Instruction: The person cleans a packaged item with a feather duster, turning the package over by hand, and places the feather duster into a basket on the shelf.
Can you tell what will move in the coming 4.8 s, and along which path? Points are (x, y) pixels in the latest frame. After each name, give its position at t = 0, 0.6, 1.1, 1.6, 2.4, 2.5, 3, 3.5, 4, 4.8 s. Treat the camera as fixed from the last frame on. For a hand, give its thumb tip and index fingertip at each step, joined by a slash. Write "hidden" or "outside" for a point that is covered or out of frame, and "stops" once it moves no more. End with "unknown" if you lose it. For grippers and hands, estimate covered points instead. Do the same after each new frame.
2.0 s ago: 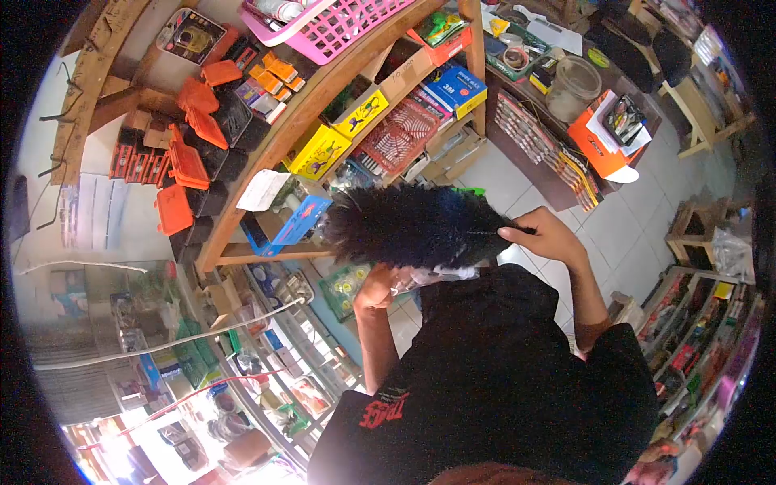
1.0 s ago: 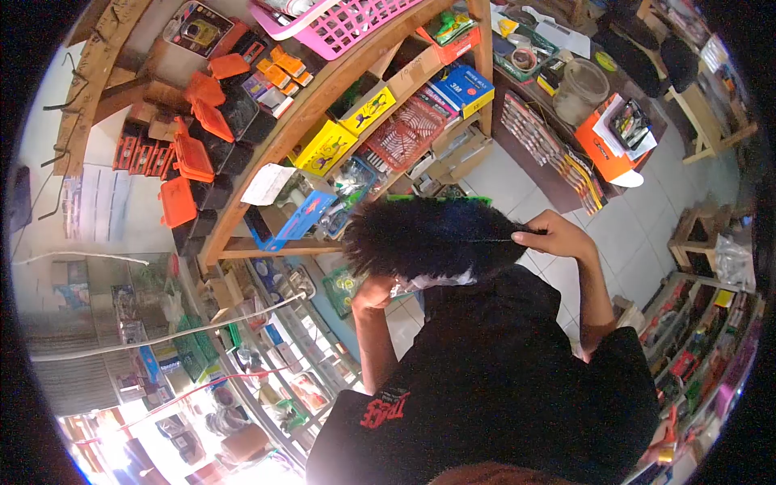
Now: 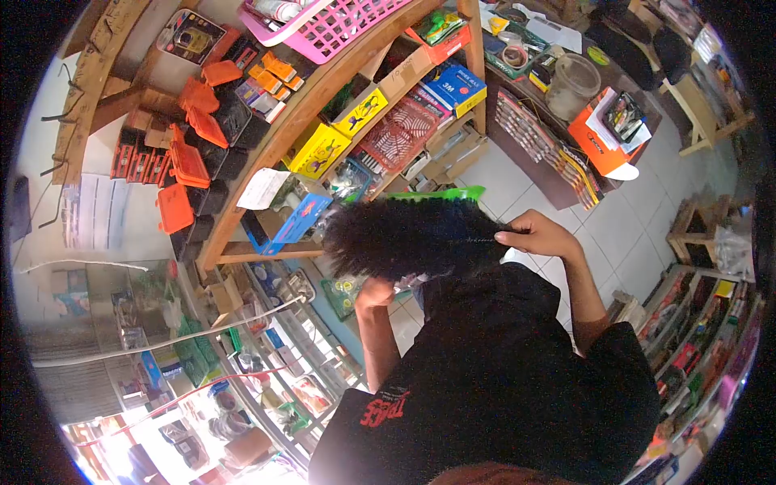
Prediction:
black feather duster: (420, 239) (449, 223) (441, 208) (431, 215) (393, 228) (379, 244) (369, 254) (481, 105) (489, 115) (389, 239)
clear plastic package with green header: (436, 198) (395, 230) (380, 227) (339, 202) (320, 204) (361, 190) (373, 201) (425, 242) (447, 250) (461, 287)
left hand: (402, 270)/(401, 254) (363, 248)/(368, 226) (343, 246)/(361, 211) (320, 237)/(328, 207) (326, 245)/(340, 213) (351, 253)/(365, 228) (348, 259)/(362, 232) (376, 270)/(393, 236) (400, 274)/(421, 231) (426, 281)/(447, 262)
right hand: (500, 239)/(527, 249) (530, 230)/(549, 240) (517, 228)/(535, 244) (506, 242)/(517, 257) (474, 262)/(486, 273) (458, 277)/(478, 285) (454, 274)/(472, 281) (481, 203)/(487, 206) (484, 204)/(485, 195) (476, 251)/(482, 237)

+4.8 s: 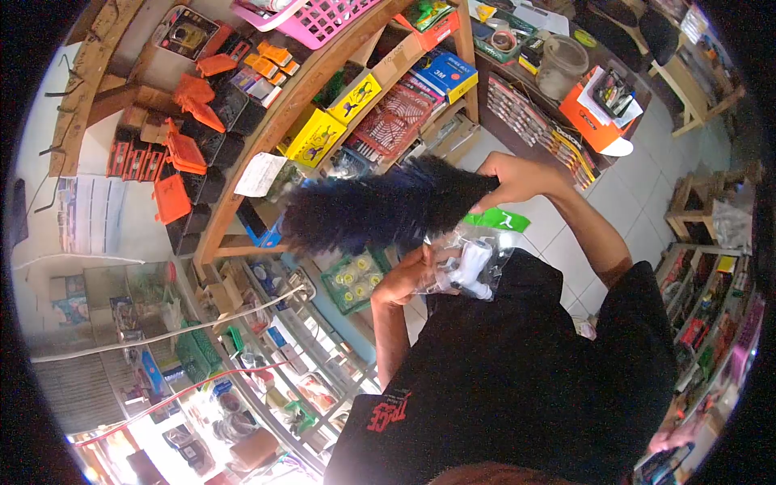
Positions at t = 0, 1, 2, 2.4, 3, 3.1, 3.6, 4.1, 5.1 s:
black feather duster: (390, 210) (447, 196) (434, 188) (427, 216) (425, 195) (421, 232) (427, 186) (416, 172) (349, 208)
clear plastic package with green header: (467, 257) (433, 242) (394, 224) (361, 176) (347, 180) (360, 174) (351, 176) (354, 183) (438, 181)
left hand: (430, 251)/(450, 234) (382, 234)/(393, 213) (358, 227)/(370, 205) (357, 214)/(353, 190) (342, 215)/(336, 192) (356, 211)/(346, 187) (350, 211)/(354, 185) (350, 200)/(357, 174) (414, 213)/(427, 193)
right hand: (480, 216)/(484, 204) (532, 193)/(547, 200) (516, 201)/(528, 211) (508, 218)/(518, 226) (502, 222)/(512, 232) (500, 231)/(507, 235) (499, 221)/(507, 227) (489, 213)/(488, 208) (446, 221)/(445, 202)

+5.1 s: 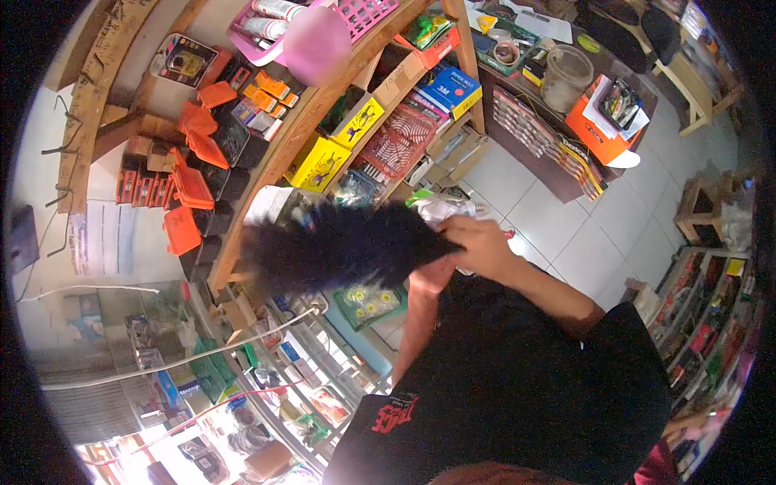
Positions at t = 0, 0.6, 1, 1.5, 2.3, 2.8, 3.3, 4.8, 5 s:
black feather duster: (354, 246) (408, 284) (419, 262) (426, 258) (421, 246) (401, 249) (385, 271) (429, 232) (436, 227)
clear plastic package with green header: (443, 210) (374, 215) (371, 209) (363, 219) (342, 237) (349, 246) (375, 222) (369, 233) (371, 234)
left hand: (420, 242)/(431, 222) (347, 248)/(365, 217) (336, 253)/(348, 223) (323, 259)/(344, 218) (321, 269)/(329, 235) (321, 286)/(340, 240) (320, 296)/(332, 243) (342, 252)/(356, 227) (346, 246)/(365, 218)
right hand: (448, 256)/(447, 238) (482, 274)/(490, 273) (495, 265)/(504, 265) (505, 269)/(514, 272) (505, 268)/(513, 275) (487, 267)/(497, 273) (468, 282)/(480, 283) (498, 257)/(514, 262) (500, 254)/(514, 261)

